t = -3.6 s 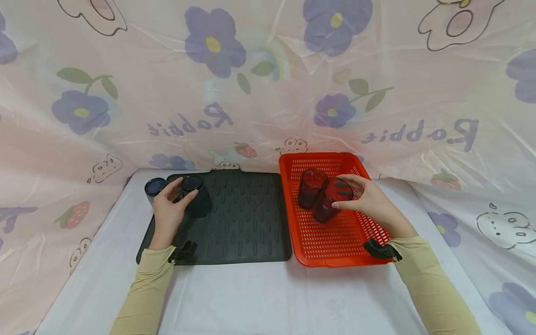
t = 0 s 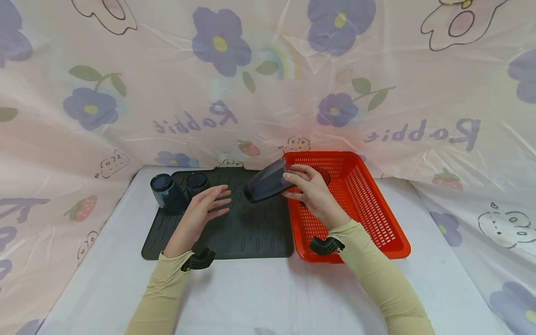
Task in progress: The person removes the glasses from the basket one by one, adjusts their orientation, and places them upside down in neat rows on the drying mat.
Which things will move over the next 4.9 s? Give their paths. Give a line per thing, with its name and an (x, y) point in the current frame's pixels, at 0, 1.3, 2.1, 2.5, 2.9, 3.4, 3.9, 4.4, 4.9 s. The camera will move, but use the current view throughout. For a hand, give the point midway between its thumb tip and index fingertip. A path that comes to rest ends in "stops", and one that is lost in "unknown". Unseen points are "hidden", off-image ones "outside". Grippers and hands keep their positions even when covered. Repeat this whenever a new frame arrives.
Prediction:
dark translucent drinking glass: (270, 181) (268, 182) (260, 187) (258, 189) (247, 190) (239, 193) (235, 194) (234, 195) (235, 199)
left hand: (226, 187) (255, 187) (245, 184) (241, 181) (231, 182) (222, 182) (218, 183) (220, 183) (226, 185)
right hand: (291, 170) (291, 171) (283, 187) (285, 185) (295, 180) (310, 168) (327, 163) (340, 166) (347, 162)

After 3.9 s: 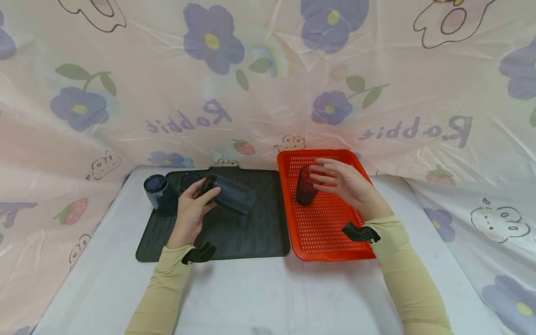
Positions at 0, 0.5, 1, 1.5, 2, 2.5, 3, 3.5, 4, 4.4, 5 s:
left hand: (213, 183) (215, 183) (221, 185) (224, 186) (225, 185) (225, 182) (226, 182) (227, 183) (223, 183) stops
right hand: (322, 161) (335, 164) (342, 161) (343, 160) (334, 159) (326, 159) unknown

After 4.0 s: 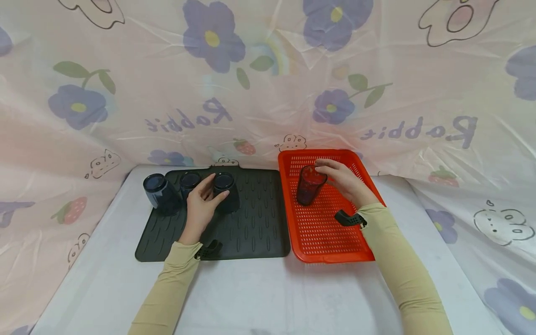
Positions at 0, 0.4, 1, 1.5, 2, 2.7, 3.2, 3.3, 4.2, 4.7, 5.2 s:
dark translucent drinking glass: (311, 184) (311, 184) (311, 184) (311, 186) (313, 187) (317, 192) (323, 189) (325, 186) (326, 180) (317, 177) (306, 176)
left hand: (222, 183) (221, 183) (221, 183) (221, 181) (220, 181) (219, 182) (219, 183) (218, 182) (217, 185) (217, 189) (224, 195)
right hand: (319, 164) (316, 170) (312, 175) (313, 177) (314, 178) (318, 182) (327, 178) (329, 177) (333, 169) (330, 164) (321, 164)

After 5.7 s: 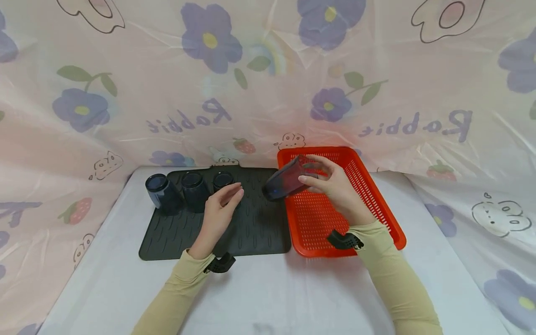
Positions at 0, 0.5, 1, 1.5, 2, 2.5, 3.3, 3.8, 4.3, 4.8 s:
dark translucent drinking glass: (287, 179) (278, 182) (273, 184) (271, 186) (267, 184) (264, 185) (262, 183) (258, 182) stops
left hand: (242, 189) (248, 184) (255, 188) (259, 194) (249, 183) (246, 177) (245, 176) (242, 174) (243, 174) (249, 175)
right hand: (305, 166) (299, 170) (294, 171) (293, 174) (292, 177) (288, 182) (285, 181) (301, 174) (321, 170) (324, 172)

